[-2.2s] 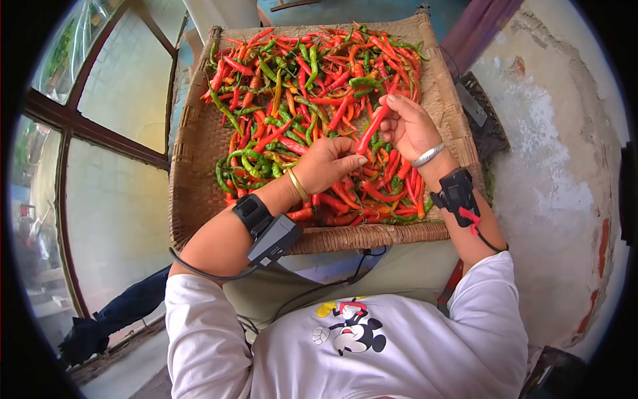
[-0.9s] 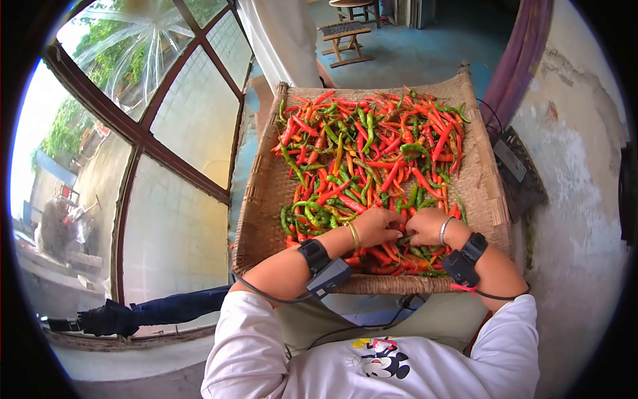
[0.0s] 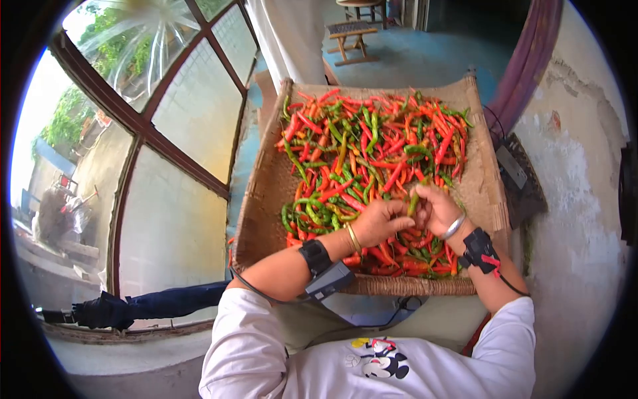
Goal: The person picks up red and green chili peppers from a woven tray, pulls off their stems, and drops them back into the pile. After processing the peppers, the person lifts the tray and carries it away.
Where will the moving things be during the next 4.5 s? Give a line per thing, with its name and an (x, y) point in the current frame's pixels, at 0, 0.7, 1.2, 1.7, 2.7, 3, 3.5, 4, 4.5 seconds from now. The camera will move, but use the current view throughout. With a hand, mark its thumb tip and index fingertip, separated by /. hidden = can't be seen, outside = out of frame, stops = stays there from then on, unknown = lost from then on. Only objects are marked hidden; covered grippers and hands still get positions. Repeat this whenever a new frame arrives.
small red chili: hidden hidden (436, 225) (408, 213) hidden hidden hidden hidden hidden
thick orange-red chili: hidden hidden hidden hidden hidden hidden (417, 195) (419, 194) (434, 160)
left hand: (411, 219)/(411, 215) (400, 217)/(401, 208) (400, 217)/(401, 210) (402, 209)/(402, 209) (401, 212)/(400, 217) (401, 213)/(400, 215) (404, 211)/(404, 202) (404, 214)/(406, 210) (401, 209)/(403, 200)
right hand: (422, 184)/(418, 192) (447, 213)/(447, 203) (448, 224)/(444, 221) (408, 222)/(414, 214) (411, 236)/(406, 223) (419, 228)/(411, 225) (417, 191)/(417, 195) (436, 169)/(422, 185) (445, 176)/(447, 180)

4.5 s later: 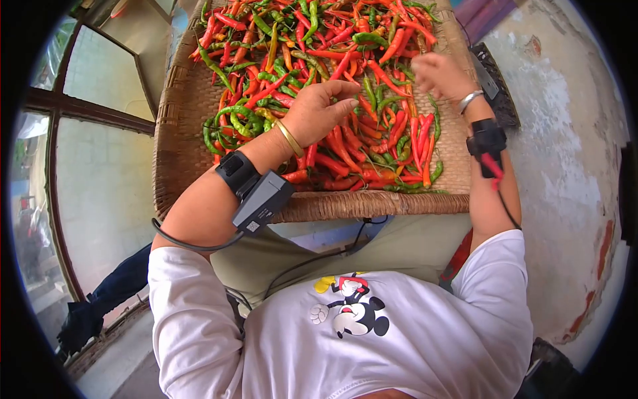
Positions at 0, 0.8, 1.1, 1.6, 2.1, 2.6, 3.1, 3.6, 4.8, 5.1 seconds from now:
thick red chili: hidden (392, 108) (370, 96) (382, 87) hidden hidden hidden hidden hidden hidden
short orange-red chili: hidden hidden hidden hidden hidden (348, 112) (354, 96) (342, 89) hidden hidden
left hand: (355, 104)/(356, 93) (357, 105)/(358, 96) (371, 116)/(369, 113) (368, 108)/(361, 95) (347, 90)/(345, 81) (344, 102)/(342, 95) (353, 107)/(350, 105) (331, 69)/(336, 76) (350, 98)/(358, 96) (355, 105)/(356, 104)
right hand: (412, 65)/(413, 72) (390, 85)/(400, 94) (389, 71)/(387, 83) (406, 53)/(399, 67) (357, 122)/(357, 107) (343, 126)/(350, 118) (361, 98)/(355, 98) (352, 101)/(355, 114) (358, 86)/(355, 87) (362, 78)/(361, 88)

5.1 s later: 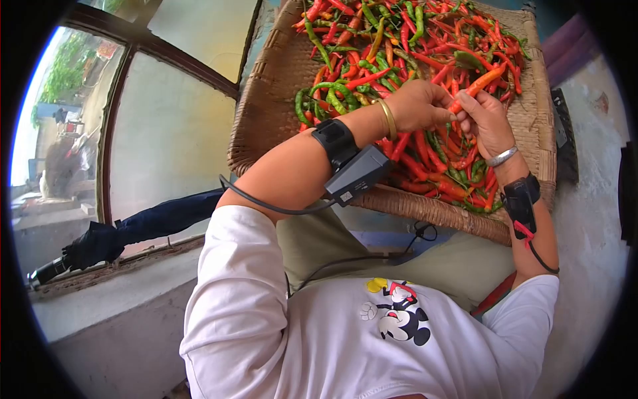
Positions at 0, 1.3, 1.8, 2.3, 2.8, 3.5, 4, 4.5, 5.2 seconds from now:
long orange chili: (477, 87) (504, 107) (504, 107) hidden hidden hidden hidden hidden hidden
long red chili: hidden hidden (450, 110) (483, 83) (489, 58) (489, 58) hidden hidden hidden
wrinkled green chili: hidden (484, 109) (484, 109) (484, 109) (484, 109) (473, 92) (460, 74) hidden hidden
left hand: (452, 116)/(452, 115) (423, 108)/(422, 107) (426, 106)/(432, 94) (447, 83)/(442, 58) (440, 101)/(441, 90) (444, 113)/(445, 102) (463, 126)/(455, 133) (449, 127)/(449, 119) (416, 16)/(397, 2)
right hand: (464, 92)/(460, 101) (430, 159)/(441, 153) (460, 112)/(463, 120) (510, 83)/(500, 103) (510, 75)/(497, 71) (477, 101)/(477, 96) (465, 93)/(452, 88) (494, 54)/(495, 63) (524, 48)/(531, 49)

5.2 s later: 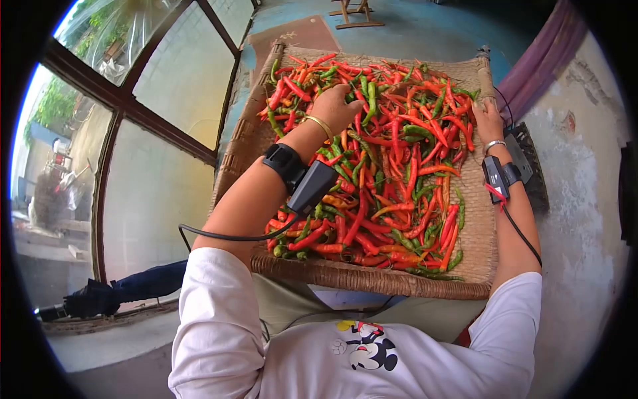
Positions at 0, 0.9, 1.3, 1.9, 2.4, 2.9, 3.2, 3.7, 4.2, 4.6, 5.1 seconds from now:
bunch of red and green chilies: (424, 108) (425, 104) (425, 107) (438, 137) (438, 198) (394, 196) (401, 196) (401, 196) hidden hidden hidden
long curved red chili: hidden hidden hidden hidden hidden hidden hidden (462, 207) (412, 191) (446, 149) (442, 107)
left hand: (363, 103)/(347, 87) (415, 99)/(391, 90) (414, 105)/(398, 85) (442, 114)/(431, 110) (421, 214)/(407, 187) (343, 185)/(331, 158) (366, 175)/(360, 150) (408, 195)/(420, 180) (414, 197)/(416, 201) (390, 167)/(405, 179) (407, 189)/(412, 191)
right hand: (476, 103)/(485, 99) (454, 92)/(457, 97) (454, 90)/(437, 91) (465, 103)/(445, 103) (463, 190)/(451, 182) (434, 206)/(442, 189) (439, 204)/(444, 196) (490, 158)/(474, 161) (443, 166)/(433, 173) (493, 139)/(481, 143) (437, 178)/(437, 165)

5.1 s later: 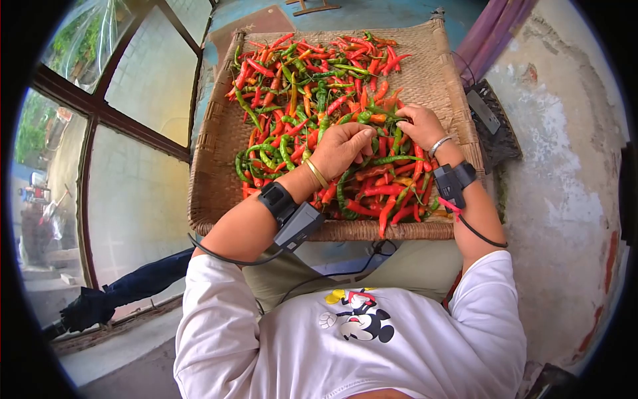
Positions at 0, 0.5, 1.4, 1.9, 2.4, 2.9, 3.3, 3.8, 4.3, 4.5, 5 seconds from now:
slender green chili: (385, 113) (337, 116) (327, 76) stops
curved red chili: hidden hidden hidden (426, 146) (433, 141) (404, 141) (404, 141) (416, 55) (405, 82) stops
left hand: (370, 132)/(376, 136) (363, 124)/(370, 126) (357, 118)/(362, 121) (367, 135)/(371, 136) (370, 146)/(371, 141) (388, 173)/(378, 164) (388, 166)/(377, 166) (375, 146)/(379, 141) (374, 149)/(375, 141) (375, 149)/(374, 133) (380, 156)/(372, 144)
right hand: (400, 126)/(398, 115) (381, 128)/(374, 112) (434, 87)/(440, 74) (414, 131)/(411, 127) (425, 113)/(419, 106) (397, 119)/(393, 98) (403, 115)/(399, 122) (431, 90)/(421, 86) (402, 121)/(399, 115) (407, 121)/(406, 115) (374, 142)/(381, 130)

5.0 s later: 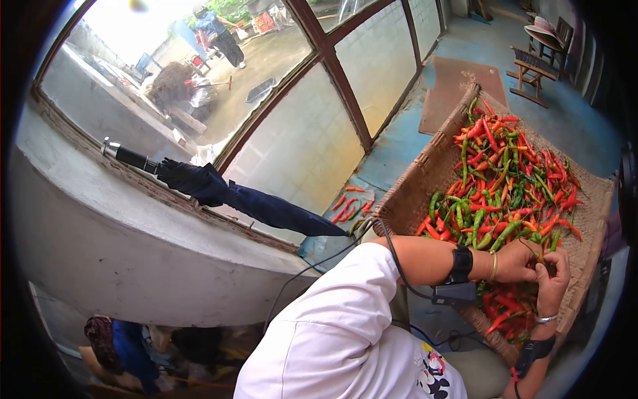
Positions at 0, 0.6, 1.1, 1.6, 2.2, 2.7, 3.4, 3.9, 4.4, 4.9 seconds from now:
woven tray: (501, 214) (501, 214) (501, 214) (501, 214) (501, 214) (501, 214) (501, 214) (501, 214) (501, 214) (546, 198)
long light green chili: hidden (551, 244) (566, 269) (570, 277) (555, 243) hidden hidden hidden hidden hidden
curved yellow-orange chili: hidden hidden (553, 266) (552, 273) (536, 276) (537, 287) (530, 279) hidden hidden hidden
left hand: (534, 279)/(536, 266) (541, 255)/(538, 255) (533, 237)/(526, 236) (527, 243)/(525, 229) (517, 261)/(526, 245) (507, 253)/(519, 250) (516, 259)/(524, 248) (520, 257)/(526, 245) (524, 253)/(529, 238) (589, 233)/(584, 231)
right hand: (538, 266)/(548, 261) (550, 255)/(552, 257) (577, 254)/(578, 254) (581, 257)/(581, 253) (544, 275)/(551, 265) (538, 276)/(542, 272) (535, 270)/(544, 260) (538, 266)/(546, 259) (553, 259)/(554, 268) unknown

